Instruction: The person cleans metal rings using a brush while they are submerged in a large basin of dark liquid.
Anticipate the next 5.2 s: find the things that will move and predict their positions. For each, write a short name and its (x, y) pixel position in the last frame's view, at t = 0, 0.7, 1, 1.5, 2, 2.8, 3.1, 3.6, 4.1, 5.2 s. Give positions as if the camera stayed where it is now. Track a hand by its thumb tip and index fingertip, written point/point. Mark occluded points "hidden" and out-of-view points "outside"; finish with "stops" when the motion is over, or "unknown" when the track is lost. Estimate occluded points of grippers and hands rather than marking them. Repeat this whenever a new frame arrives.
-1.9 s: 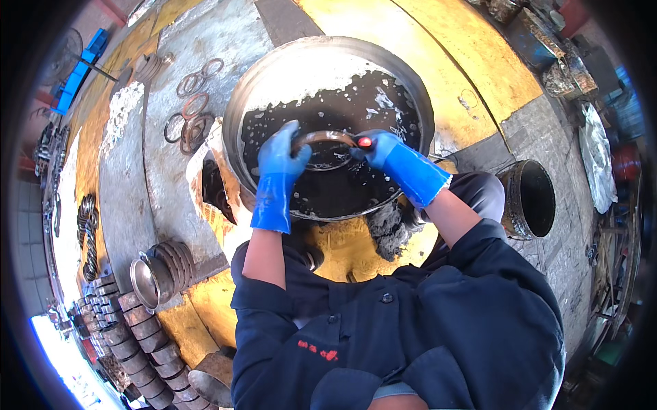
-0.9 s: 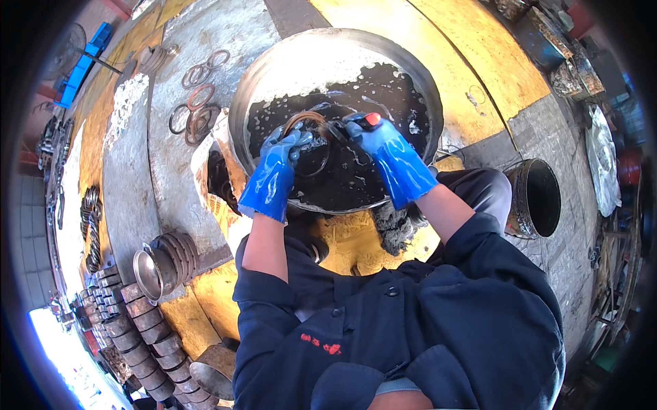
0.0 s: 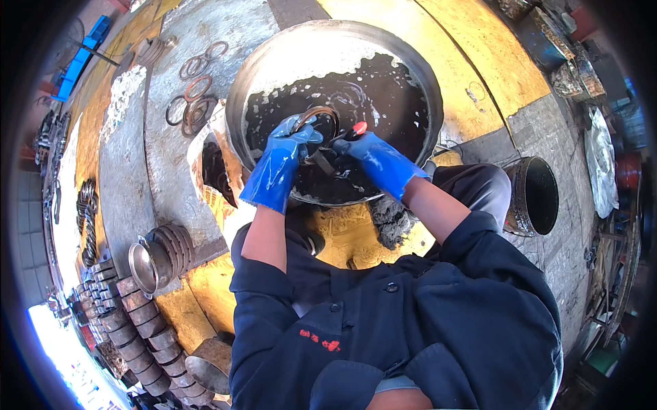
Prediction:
brush with red-tipped black handle: (337, 146) (334, 142) (344, 143) (336, 143) (330, 147) (365, 120) (358, 111) (368, 140) (371, 131) (347, 143)
copper-brown metal ring: (315, 136) (315, 137) (319, 135) (320, 135) (309, 130) (307, 136) (306, 127) (303, 114) (338, 134) (303, 127)
left hand: (311, 126)/(312, 120) (316, 124)/(318, 117) (315, 126)/(317, 120) (317, 128)/(318, 120) (298, 121)/(300, 117) (295, 123)/(299, 119) (297, 116)/(300, 111) (287, 110)/(288, 101) (324, 129)/(315, 104) (299, 117)/(299, 112)
right hand: (337, 144)/(337, 149) (341, 141)/(338, 129) (346, 144)/(348, 144) (333, 149)/(334, 141) (332, 148)/(330, 146) (361, 122)/(359, 117) (353, 111)/(352, 111) (354, 134)/(356, 137) (366, 137)/(368, 131) (341, 141)/(342, 140)

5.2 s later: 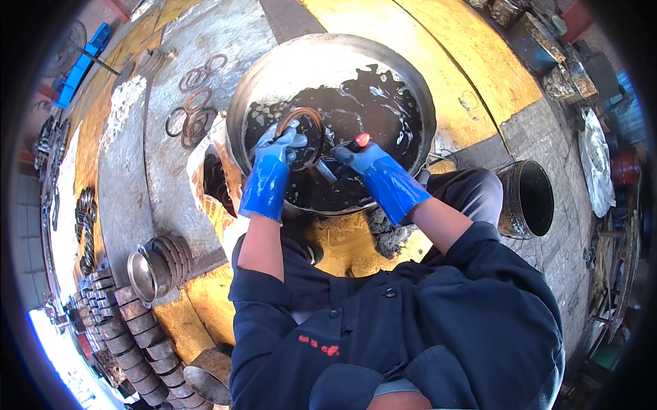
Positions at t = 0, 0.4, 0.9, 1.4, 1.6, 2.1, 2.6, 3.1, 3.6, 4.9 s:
brush with red-tipped black handle: (342, 154) (340, 141) (337, 150) (335, 149) (339, 153) (384, 146) (386, 162) (382, 162) (376, 163) (373, 169)
copper-brown metal ring: (300, 139) (311, 140) (316, 141) (297, 138) (304, 135) (312, 140) (311, 125) (324, 135) (197, 78) (209, 117)
left hand: (295, 129)/(296, 125) (307, 129)/(308, 124) (312, 134)/(314, 130) (292, 128)/(291, 124) (294, 126)/(295, 122) (288, 118)/(311, 124) (331, 154)/(331, 150) (342, 165)/(341, 161) (236, 78)/(225, 68) (307, 165)/(304, 155)
right hand: (336, 152)/(338, 152) (335, 143)/(333, 140) (330, 152)/(330, 147) (340, 146)/(336, 146) (334, 157)/(330, 152) (377, 151)/(374, 140) (380, 164)/(377, 153) (377, 164)/(376, 154) (374, 163)/(375, 155) (374, 173)/(375, 159)

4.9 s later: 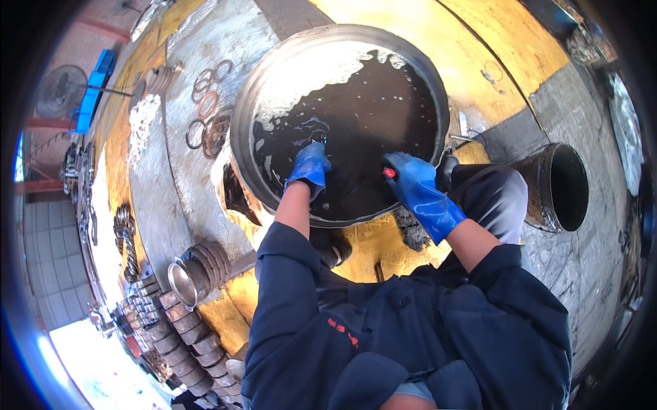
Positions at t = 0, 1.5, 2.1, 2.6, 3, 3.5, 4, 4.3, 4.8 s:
brush with red-tipped black handle: (388, 169) (313, 153) (351, 129) (350, 120) (335, 110) (346, 145) (349, 145) (353, 148) (368, 122)
large copper-brown metal ring: hidden (321, 156) (297, 161) (303, 155) (302, 151) (308, 149) (313, 146) (318, 148) (311, 145)
left hand: (325, 165)/(321, 154) (296, 159)/(297, 150) (282, 151)/(283, 148) (285, 146)/(286, 142) (277, 146)/(279, 138) (288, 145)/(288, 137) (299, 144)/(300, 133) (303, 140)/(304, 133) (292, 144)/(294, 132)
right hand: (390, 172)/(389, 158) (304, 156)/(300, 144) (344, 127)/(340, 127) (345, 123)/(343, 116) (329, 122)/(327, 115) (336, 157)/(334, 153) (341, 152)/(344, 150) (341, 153)/(337, 149) (361, 126)/(357, 122)

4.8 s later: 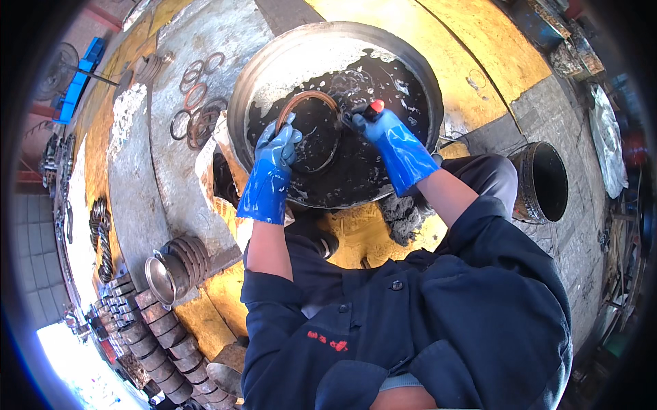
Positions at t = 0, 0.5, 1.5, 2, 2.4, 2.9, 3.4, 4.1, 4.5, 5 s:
brush with red-tipped black handle: (362, 114) (369, 135) (348, 126) (361, 112) (348, 106) (364, 131) (352, 106) (337, 120) (336, 146) (352, 131)
large copper-brown metal ring: (308, 131) (300, 122) (327, 149) (322, 142) (315, 146) (301, 142) (302, 133) (307, 134) (312, 130) (323, 127)
left hand: (289, 128)/(292, 118) (275, 121)/(277, 112) (326, 141)/(323, 125) (301, 130)/(302, 124) (295, 130)/(296, 125) (276, 128)/(276, 123) (278, 125)/(281, 119) (298, 127)/(298, 119) (301, 126)/(302, 116) (315, 124)/(316, 116)
right hand: (356, 118)/(352, 114) (360, 133)/(359, 136) (349, 133)/(346, 128) (346, 121)/(339, 117) (343, 109)/(341, 103) (358, 136)/(361, 141) (342, 110)/(342, 107) (336, 124)/(335, 112) (334, 146)/(331, 153) (343, 130)/(345, 130)

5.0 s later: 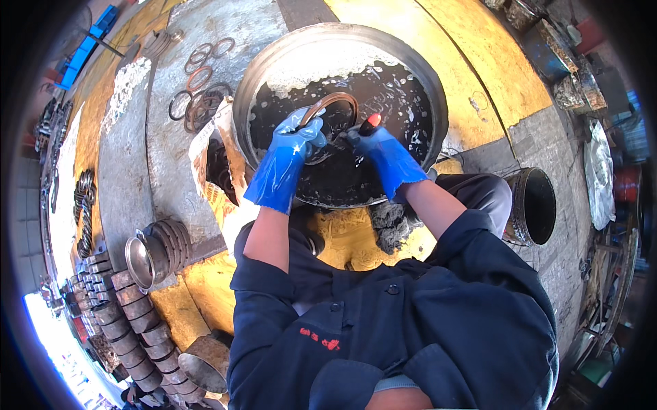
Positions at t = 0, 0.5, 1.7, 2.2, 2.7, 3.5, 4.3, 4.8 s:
brush with red-tipped black handle: (353, 135) (384, 138) (342, 124) (353, 140) (352, 114) (350, 140) (331, 145) (345, 132)
large copper-brown metal ring: (326, 127) (323, 112) (311, 146) (302, 129) (305, 135) (307, 127) (320, 129) (319, 131)
left hand: (320, 123)/(321, 115) (284, 110)/(290, 104) (302, 129)/(303, 124) (288, 120)/(287, 111) (292, 121)/(292, 114) (293, 119)/(292, 110) (312, 128)/(313, 118) (314, 126)/(315, 116)
right hand: (345, 133)/(346, 134) (368, 136)/(368, 137) (335, 126)/(330, 120) (352, 138)/(351, 140) (355, 115)/(350, 110) (344, 135)/(342, 136) (338, 145)/(328, 146) (350, 136)/(345, 119)

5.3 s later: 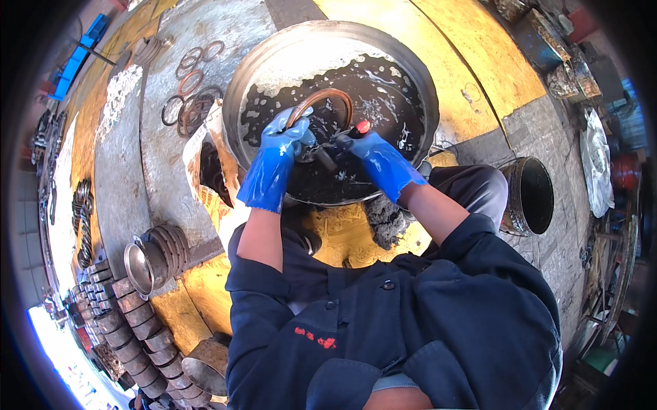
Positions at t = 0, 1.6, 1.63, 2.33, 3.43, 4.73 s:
brush with red-tipped black handle: (342, 141) (377, 123) (377, 122) (349, 133) (368, 134) (363, 125)
large copper-brown metal ring: (319, 124) (296, 124) (296, 124) (296, 116) (319, 141) (316, 131)
left hand: (310, 121)/(312, 111) (275, 113)/(278, 108) (272, 114)/(275, 109) (275, 111)/(280, 104) (334, 170)/(339, 159) (313, 129)/(310, 122)
right hand: (342, 140)/(339, 142) (373, 118)/(371, 119) (372, 120)/(371, 120) (345, 131)/(345, 132) (361, 136)/(357, 132) (361, 121)/(357, 118)

